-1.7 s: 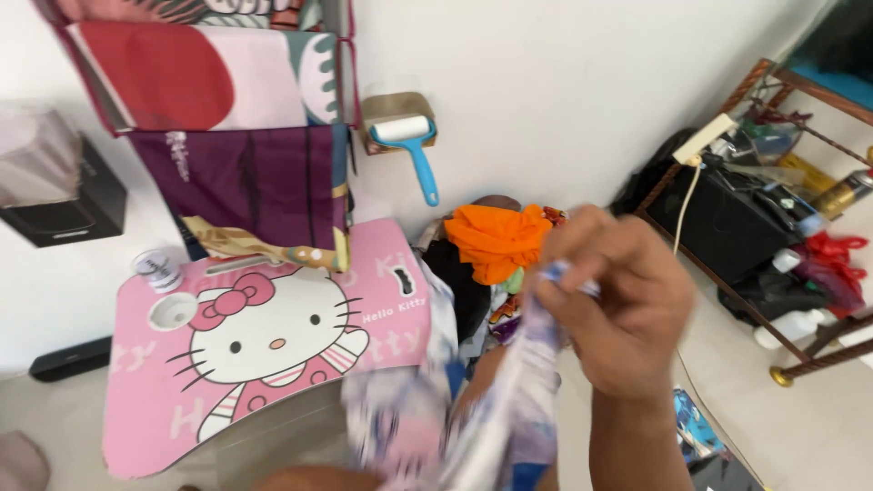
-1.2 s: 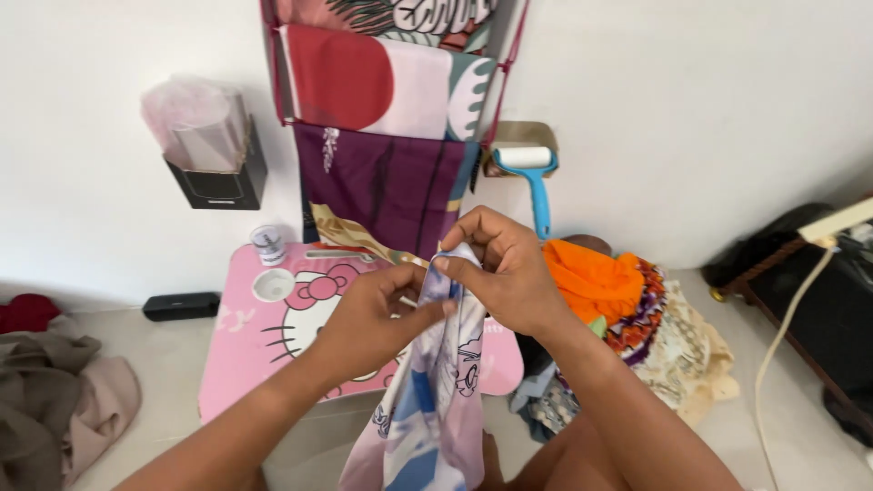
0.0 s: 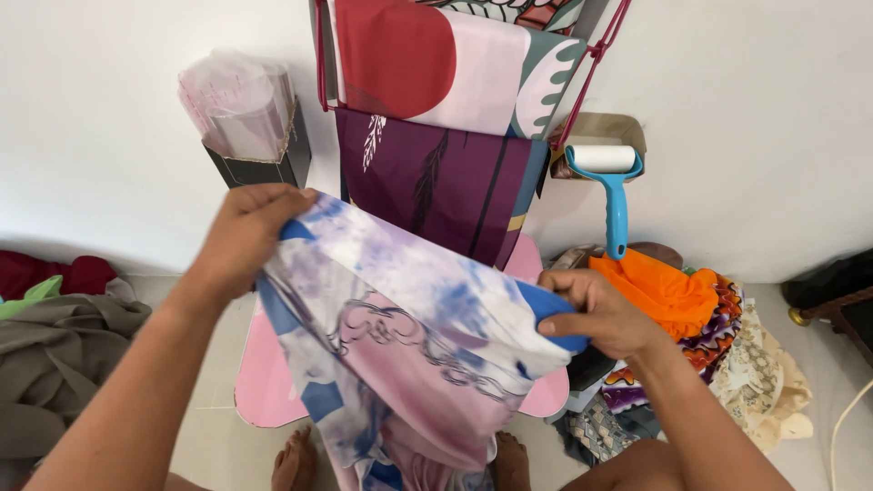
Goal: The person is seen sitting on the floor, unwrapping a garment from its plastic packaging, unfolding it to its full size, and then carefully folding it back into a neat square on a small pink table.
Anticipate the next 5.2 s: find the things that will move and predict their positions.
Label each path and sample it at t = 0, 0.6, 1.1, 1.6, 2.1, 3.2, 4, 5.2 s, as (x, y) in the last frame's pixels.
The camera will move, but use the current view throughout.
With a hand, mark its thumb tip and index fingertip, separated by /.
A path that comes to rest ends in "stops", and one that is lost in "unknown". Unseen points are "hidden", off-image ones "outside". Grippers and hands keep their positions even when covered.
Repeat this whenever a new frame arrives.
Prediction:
blue, lilac and pink patterned scarf: (409, 341) (380, 347) (420, 394) (420, 392) (434, 362) (406, 419) (412, 397) (428, 410)
left hand: (309, 198)/(322, 214) (203, 228)/(224, 238) (403, 303)/(425, 306) (400, 316)/(404, 312) (267, 287)/(283, 283) (426, 334)/(444, 316) (388, 301)/(397, 306) (436, 327)/(452, 319)
right hand: (544, 327)/(544, 315) (570, 286)/(577, 278) (494, 326)/(477, 283) (504, 307)/(511, 311) (659, 247)/(659, 248) (444, 361)/(435, 343) (486, 322)/(485, 313) (449, 322)/(451, 312)

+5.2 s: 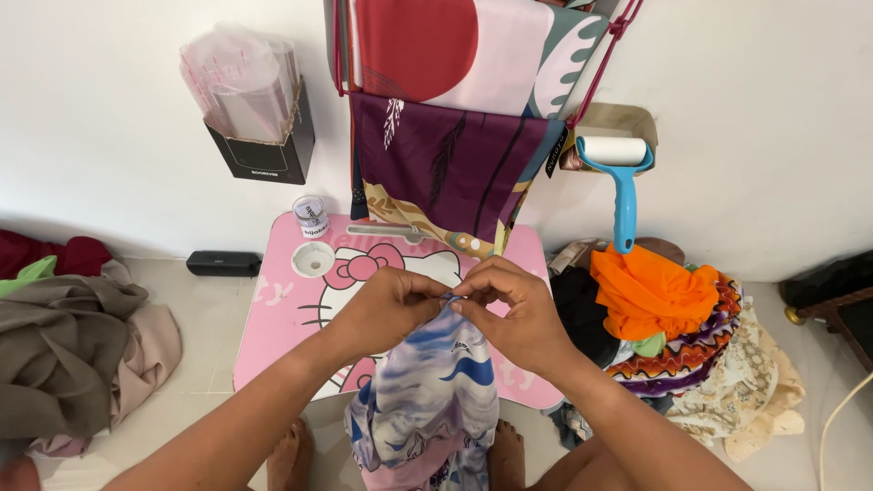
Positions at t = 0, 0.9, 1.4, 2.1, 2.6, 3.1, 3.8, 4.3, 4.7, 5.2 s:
blue, lilac and pink patterned scarf: (428, 393) (428, 395) (426, 392) (461, 333) (418, 327) (407, 334) (402, 332) (397, 329) (392, 329) (396, 370)
left hand: (437, 308)/(453, 300) (445, 311)/(459, 293) (432, 326)/(446, 315) (280, 312)/(281, 310) (135, 231)/(144, 225) (131, 236)/(161, 227) (177, 254)/(182, 244) (167, 236)/(167, 214) (156, 235)/(151, 234) (396, 290)/(402, 239)
right hand: (451, 304)/(453, 293) (456, 301)/(462, 290) (470, 296)/(476, 287) (692, 219)/(700, 215) (706, 235)/(711, 226) (698, 242)/(704, 237) (662, 222)/(669, 216) (656, 222)/(662, 217) (642, 228)/(649, 219) (492, 280)/(503, 260)

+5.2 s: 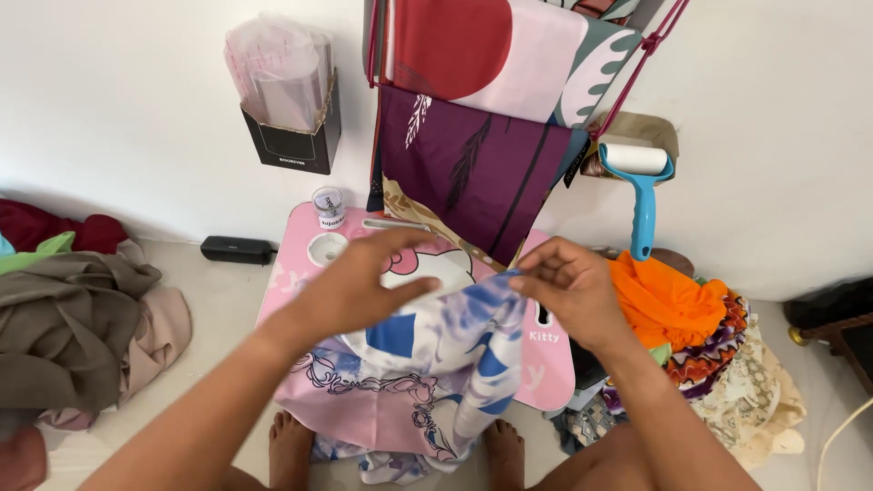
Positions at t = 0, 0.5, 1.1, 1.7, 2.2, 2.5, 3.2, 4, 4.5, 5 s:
blue, lilac and pink patterned scarf: (416, 366) (404, 372) (405, 372) (394, 344) (378, 328) (377, 319) (374, 309) (352, 314) (339, 321) (368, 299)
left hand: (424, 287)/(432, 238) (463, 283)/(464, 276) (458, 275)/(465, 268) (377, 193)/(381, 188) (311, 146)/(310, 149) (260, 131)/(264, 130) (239, 132)/(245, 133) (229, 130)/(232, 126) (219, 120)/(219, 117) (168, 104)/(168, 108)
right hand: (515, 284)/(527, 266) (478, 290)/(491, 279) (455, 317)/(463, 309) (450, 360)/(450, 356) (442, 373)/(449, 369) (462, 357)/(486, 350) (492, 320)/(506, 319) (465, 329)/(475, 329) (449, 379)/(457, 378) (510, 340)/(520, 330)

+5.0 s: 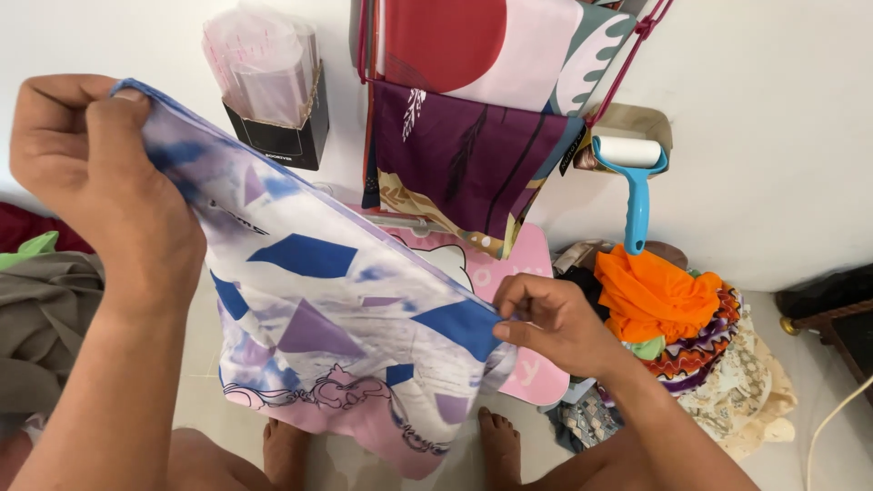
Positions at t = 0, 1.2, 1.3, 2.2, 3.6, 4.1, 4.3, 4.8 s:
blue, lilac and pink patterned scarf: (348, 300) (352, 298) (352, 297) (349, 297) (398, 372) (395, 367) (393, 367) (383, 376)
left hand: (123, 103)/(122, 107) (168, 113)/(173, 111) (166, 113)/(168, 111) (185, 108)/(185, 105) (461, 310)/(472, 272) (459, 303)/(458, 300) (457, 296)/(456, 294) (467, 286)/(468, 284)
right hand: (495, 334)/(505, 324) (483, 302)/(485, 300) (482, 302)/(485, 301) (484, 309)/(485, 303) (481, 304)/(481, 296) (470, 311)/(478, 292) (464, 313)/(474, 298) (458, 320)/(444, 321)

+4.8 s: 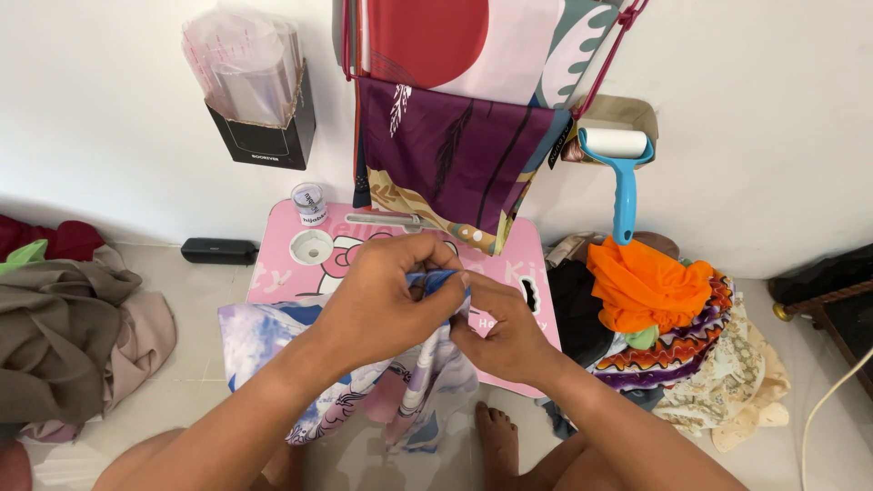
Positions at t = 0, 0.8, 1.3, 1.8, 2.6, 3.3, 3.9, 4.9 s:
blue, lilac and pink patterned scarf: (375, 375) (354, 328) (345, 320) (366, 296) (368, 286) (422, 347) (404, 379) (381, 349)
left hand: (458, 282)/(459, 280) (325, 207)/(327, 205) (276, 174)/(279, 178) (256, 144)/(256, 147) (240, 148)/(242, 148) (388, 279)/(394, 256) (468, 296)/(472, 295) (389, 254)/(400, 252)
right hand: (451, 317)/(437, 318) (457, 370)/(433, 363) (466, 364)/(443, 357) (517, 311)/(513, 304) (531, 292)/(534, 271) (531, 287)/(536, 276) (481, 306)/(485, 284) (452, 326)/(457, 302)

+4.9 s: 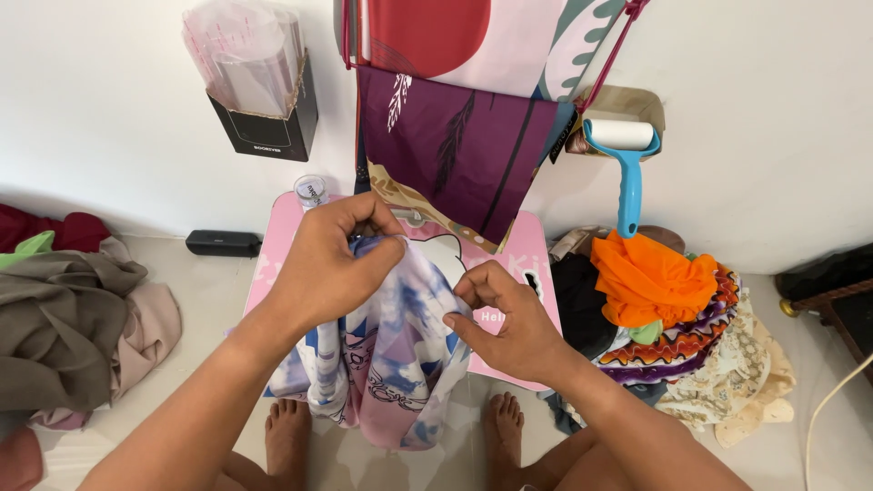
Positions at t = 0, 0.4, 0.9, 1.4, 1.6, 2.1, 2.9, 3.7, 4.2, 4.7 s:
left hand: (392, 247)/(402, 245) (391, 245)/(399, 247) (389, 253)/(390, 246) (406, 257)/(411, 250) (413, 260)/(416, 253) (434, 266)/(436, 260) (437, 263)/(437, 259) (426, 245)/(433, 238) (404, 233)/(413, 225) (403, 230)/(413, 223)
right hand: (453, 320)/(459, 296) (452, 316)/(455, 303) (447, 315)/(450, 299) (436, 314)/(445, 292) (440, 313)/(443, 295) (455, 313)/(450, 296) (474, 293)/(471, 285) (459, 308)/(453, 313) (457, 317)/(471, 326) (463, 304)/(474, 308)

